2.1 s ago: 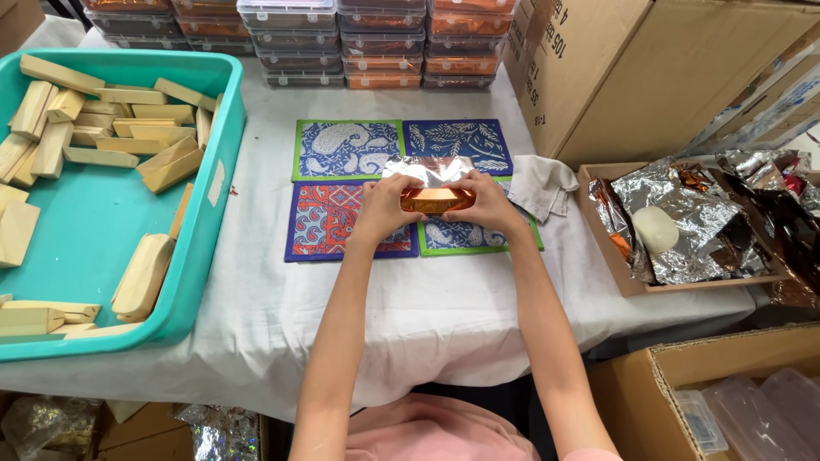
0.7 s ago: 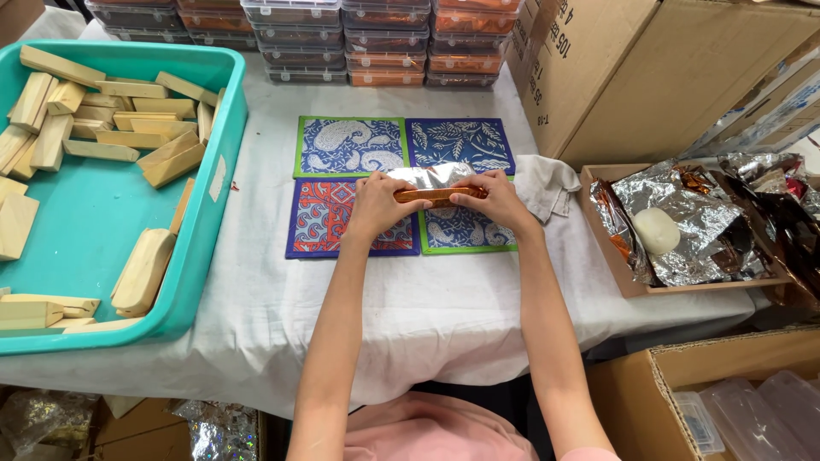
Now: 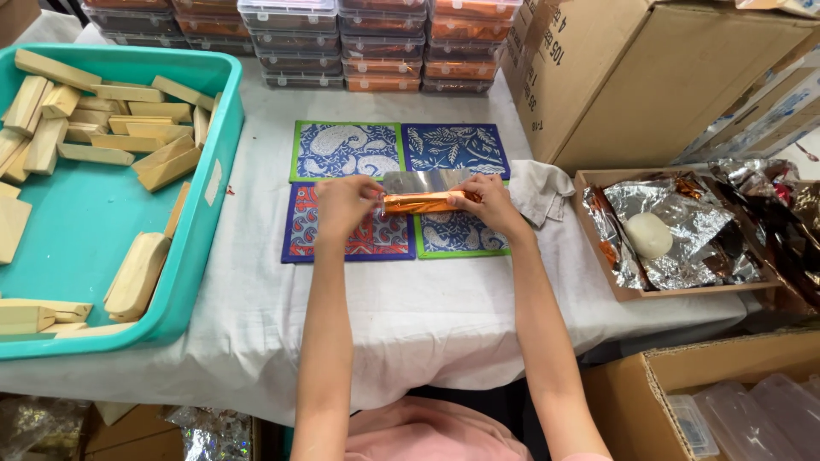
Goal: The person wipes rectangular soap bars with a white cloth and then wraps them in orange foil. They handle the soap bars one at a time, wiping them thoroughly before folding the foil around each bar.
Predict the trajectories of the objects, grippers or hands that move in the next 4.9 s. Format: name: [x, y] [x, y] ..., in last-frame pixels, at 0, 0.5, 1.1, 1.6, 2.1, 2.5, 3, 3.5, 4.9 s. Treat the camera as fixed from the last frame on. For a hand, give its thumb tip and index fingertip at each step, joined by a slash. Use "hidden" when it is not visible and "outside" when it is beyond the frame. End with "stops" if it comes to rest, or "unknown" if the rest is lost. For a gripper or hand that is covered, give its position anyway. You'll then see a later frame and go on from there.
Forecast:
orange foil roll: [422, 196] [424, 195] [434, 202] [436, 201] [440, 202] [440, 174] [445, 163] [453, 161] [435, 200]
left hand: [377, 205]/[385, 191] [404, 186]/[391, 154] [428, 210]/[412, 195] [438, 211]/[422, 178] [431, 223]/[425, 191] [432, 204]/[411, 194] [431, 176]/[443, 188] [433, 179]/[450, 187] [435, 191]/[425, 189]
right hand: [450, 201]/[451, 191] [450, 201]/[454, 193] [451, 200]/[455, 198] [451, 198]/[457, 195] [448, 196]/[450, 184] [481, 160]/[496, 143] [458, 173]/[444, 169] [470, 165]/[465, 153] [444, 202]/[447, 191]

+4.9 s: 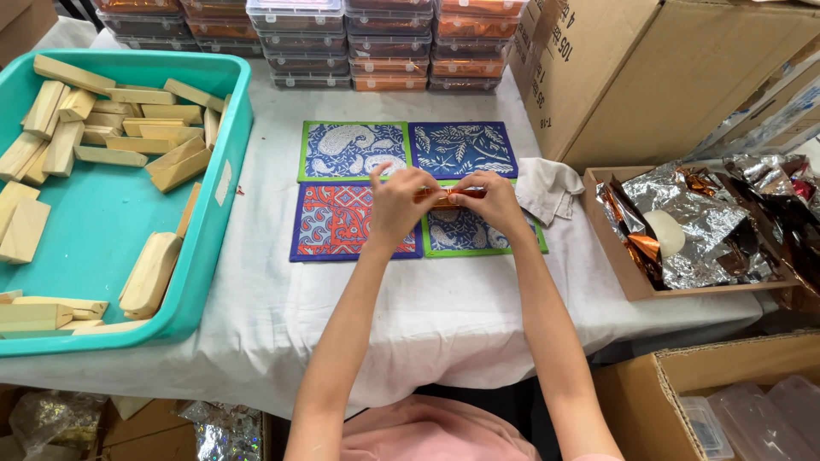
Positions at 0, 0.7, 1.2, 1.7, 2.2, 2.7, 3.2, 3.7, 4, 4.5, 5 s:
orange foil roll: [443, 199] [446, 205] [454, 203] [449, 199] [456, 195] [456, 193] [459, 189] [480, 168] [481, 162] [475, 163] [437, 128]
left hand: [443, 190]/[433, 188] [453, 218]/[445, 193] [448, 215]/[443, 198] [450, 215]/[445, 182] [445, 206]/[438, 190] [446, 203]/[437, 186] [444, 202]/[437, 180] [467, 184]/[460, 175] [467, 176]/[467, 171] [463, 174]/[436, 161] [412, 148]/[401, 137]
right hand: [452, 201]/[455, 190] [451, 205]/[455, 198] [466, 178]/[468, 169] [454, 197]/[457, 189] [496, 162]/[507, 162] [511, 155]/[521, 144] [499, 162]/[509, 147] [479, 162]/[476, 156] [475, 165]/[471, 163] [468, 160]/[465, 161] [435, 137]/[433, 130]

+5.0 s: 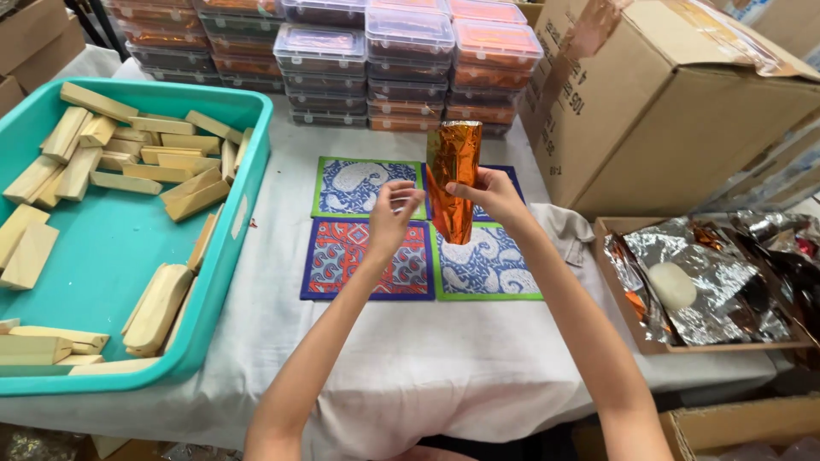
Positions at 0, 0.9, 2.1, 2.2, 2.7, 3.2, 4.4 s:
orange foil roll: [452, 179] [389, 170] [323, 164] [323, 164] [332, 154] stops
white cloth: [565, 230] [565, 230] [565, 230] [565, 230] [565, 230] [565, 230] [462, 205]
left hand: [426, 197]/[414, 184] [372, 179]/[382, 176] [276, 174]/[274, 172] [278, 174]/[275, 172] [277, 174]/[273, 172] [272, 171]/[267, 172] [420, 201]/[415, 189]
right hand: [450, 187]/[447, 180] [392, 196]/[392, 178] [336, 175]/[318, 156] [337, 177]/[316, 156] [338, 185]/[310, 134] [466, 174]/[469, 155] [486, 189]/[487, 166]

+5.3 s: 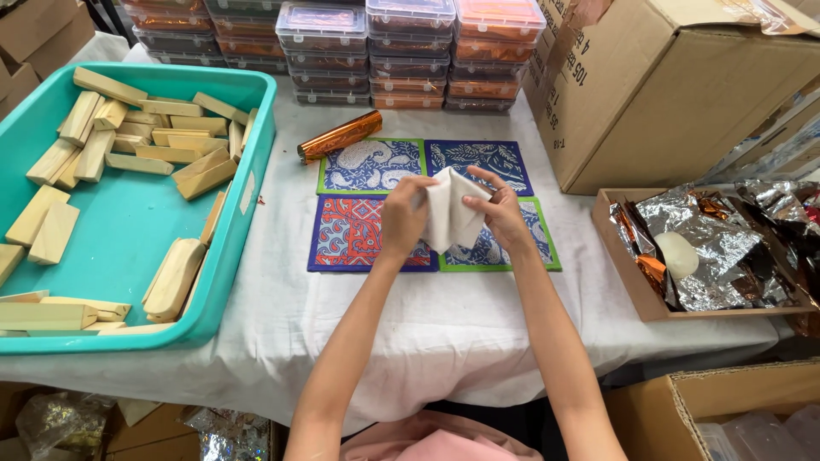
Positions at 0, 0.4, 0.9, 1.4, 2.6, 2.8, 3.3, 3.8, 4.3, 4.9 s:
white cloth: [454, 209] [457, 211] [450, 207] [448, 213] [468, 196] [472, 199] [465, 204] [467, 203] [479, 194] [510, 177]
pale rectangular soap bar: [200, 165] [200, 165] [200, 165] [200, 165] [200, 165] [200, 165] [200, 165] [214, 160] [316, 67] [459, 195]
pale rectangular soap bar: [208, 179] [208, 179] [208, 179] [208, 179] [208, 179] [208, 179] [208, 179] [222, 172] [329, 77] [472, 208]
left hand: [435, 196]/[435, 185] [420, 193]/[422, 190] [409, 182]/[414, 182] [444, 199]/[440, 191] [421, 164]/[413, 145] [314, 103]/[312, 103] [216, 192]/[183, 131] [224, 194]/[198, 172] [308, 109]/[292, 72] [453, 206]/[444, 188]
right hand: [462, 201]/[466, 170] [489, 186]/[491, 166] [475, 194]/[479, 175] [454, 196]/[457, 183] [480, 182]/[463, 180] [488, 185]/[474, 183] [480, 185]/[468, 186] [483, 181]/[468, 183] [501, 173]/[484, 173] [537, 167]/[522, 159]

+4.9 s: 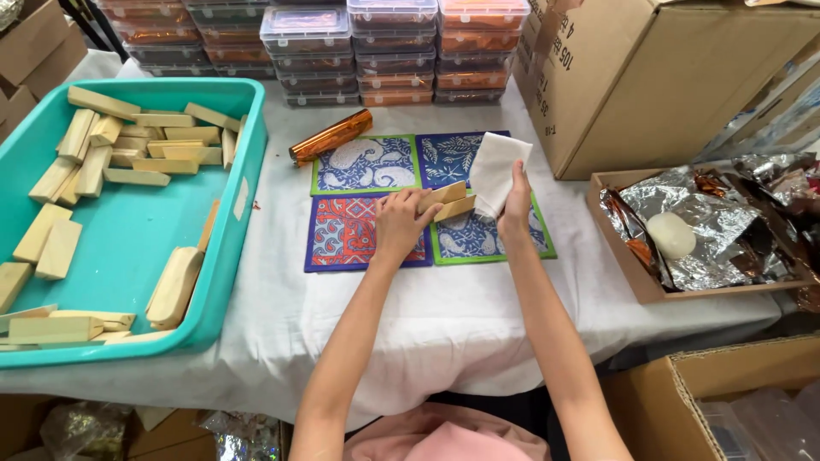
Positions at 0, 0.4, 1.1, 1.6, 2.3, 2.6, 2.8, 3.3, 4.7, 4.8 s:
white cloth: [496, 173] [496, 168] [474, 183] [455, 202] [474, 185] [478, 174] [454, 181] [454, 191] [449, 193] [445, 196]
pale rectangular soap bar: [441, 196] [430, 189] [470, 189] [443, 171] [450, 187] [472, 201] [455, 191] [433, 182] [433, 169] [431, 163]
left hand: [437, 206]/[427, 188] [418, 198]/[412, 187] [464, 220]/[459, 206] [450, 204]/[430, 175] [432, 190]/[429, 178] [468, 231]/[457, 190] [465, 224]/[434, 167] [446, 207]/[409, 156] [449, 208]/[416, 162] [442, 204]/[404, 158]
right hand: [520, 161]/[506, 154] [534, 162]/[503, 149] [481, 168]/[473, 157] [455, 177]/[447, 164] [472, 169]/[462, 171] [494, 166]/[478, 163] [471, 170]/[451, 167] [449, 182]/[439, 185] [454, 177]/[436, 173] [443, 182]/[435, 173]

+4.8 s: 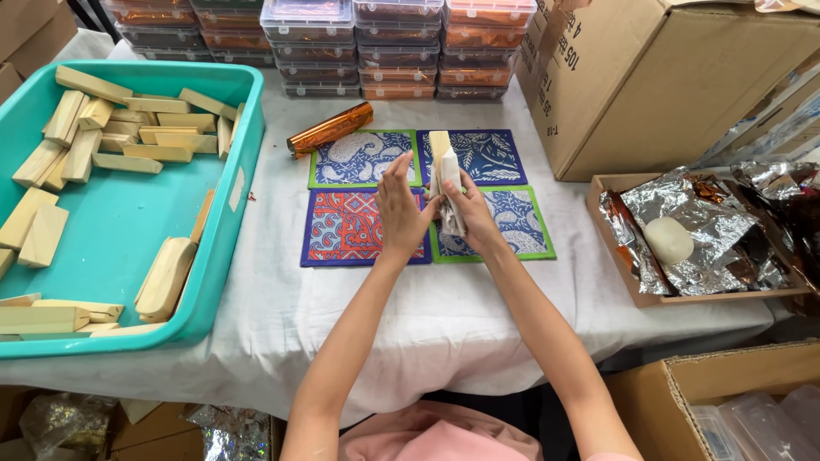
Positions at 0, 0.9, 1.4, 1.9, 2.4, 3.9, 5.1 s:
white cloth: [450, 192] [480, 168] [445, 190] [492, 167] [459, 196] [443, 194] [474, 177]
pale rectangular soap bar: [439, 158] [477, 196] [427, 161] [469, 192] [449, 173] [409, 167] [461, 188]
left hand: [446, 200]/[410, 153] [471, 224]/[451, 173] [444, 205]/[410, 153] [443, 196]/[444, 182] [457, 207]/[435, 164] [436, 191]/[395, 153] [457, 214]/[448, 197]
right hand: [449, 178]/[440, 168] [493, 165]/[473, 163] [442, 187]/[442, 166] [495, 162]/[487, 160] [464, 173]/[443, 173] [434, 190]/[431, 176] [488, 165]/[471, 154]

